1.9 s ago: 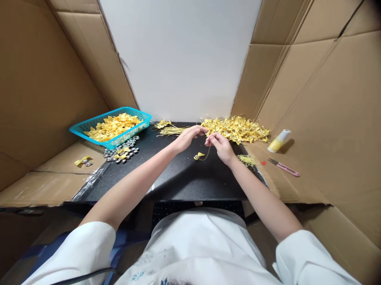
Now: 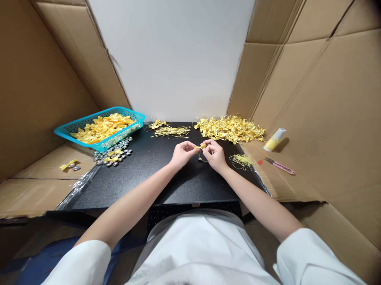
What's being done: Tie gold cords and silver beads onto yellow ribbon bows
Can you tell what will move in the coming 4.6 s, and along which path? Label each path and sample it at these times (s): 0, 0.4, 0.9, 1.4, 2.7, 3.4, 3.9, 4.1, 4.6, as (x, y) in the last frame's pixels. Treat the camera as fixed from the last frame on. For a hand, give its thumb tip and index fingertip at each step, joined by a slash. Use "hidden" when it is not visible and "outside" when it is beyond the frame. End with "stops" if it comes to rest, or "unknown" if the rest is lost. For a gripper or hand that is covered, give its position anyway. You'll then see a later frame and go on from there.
right hand: (203, 149)/(207, 156) (203, 149)/(207, 157) (203, 149)/(207, 157) (203, 149)/(205, 157) (199, 152)/(199, 152) (199, 153)/(199, 154) (196, 155)/(198, 150) (198, 153)/(200, 139) (198, 151)/(202, 152)

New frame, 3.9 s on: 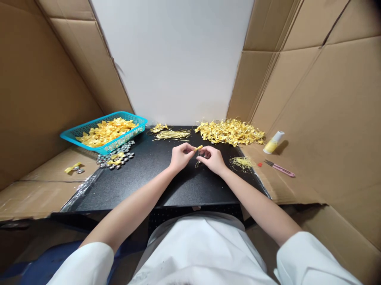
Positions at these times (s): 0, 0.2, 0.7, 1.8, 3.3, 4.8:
yellow ribbon bow with gold cord and silver bead: (199, 148) (198, 148) (199, 154) (200, 155) (206, 165) (198, 172)
left hand: (196, 150)/(195, 151) (198, 150)/(195, 150) (200, 154)/(198, 154) (197, 156)/(196, 158) (207, 165)/(211, 165) (177, 142)/(176, 134)
right hand: (197, 157)/(198, 152) (199, 156)/(200, 142) (199, 154)/(202, 155) (218, 106)/(219, 107) unknown

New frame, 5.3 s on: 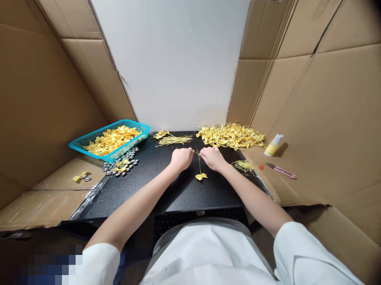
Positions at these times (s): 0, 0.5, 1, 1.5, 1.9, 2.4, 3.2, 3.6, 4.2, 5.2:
left hand: (192, 152)/(189, 156) (192, 152)/(189, 157) (194, 152)/(196, 148) (195, 152)/(196, 149) (196, 151)/(198, 151) (200, 153)/(197, 156) (200, 155)/(200, 158) stops

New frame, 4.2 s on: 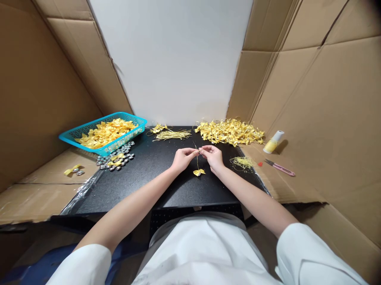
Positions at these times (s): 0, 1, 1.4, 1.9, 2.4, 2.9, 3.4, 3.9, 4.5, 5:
yellow ribbon bow with gold cord and silver bead: (199, 172) (199, 172) (199, 171) (199, 172) (199, 172) (200, 172) (195, 153) (197, 150) stops
left hand: (200, 152)/(200, 152) (198, 152)/(198, 154) (190, 156)/(190, 148) (198, 158)/(196, 154) (197, 160)/(195, 160) (203, 175)/(195, 177) (198, 154)/(193, 155) (200, 154)/(197, 152) (200, 154)/(196, 150) (199, 150)/(197, 151)
right hand: (198, 149)/(202, 148) (198, 152)/(196, 154) (201, 151)/(200, 152) (199, 150)/(199, 152) (199, 150)/(199, 152) (199, 152)/(198, 155) (198, 152)/(197, 153) (199, 150)/(199, 152) stops

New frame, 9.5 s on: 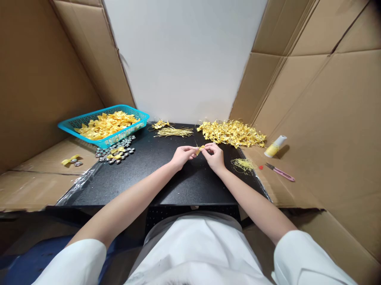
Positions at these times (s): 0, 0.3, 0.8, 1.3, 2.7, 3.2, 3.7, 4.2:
yellow ribbon bow with gold cord and silver bead: (200, 149) (200, 150) (199, 150) (199, 149) (198, 157) stops
left hand: (201, 150)/(199, 151) (202, 151)/(199, 152) (204, 154)/(199, 154) (200, 151)/(197, 151) (195, 150)/(191, 158) (198, 147)/(195, 155) (199, 147)/(199, 152) (201, 150)/(200, 153)

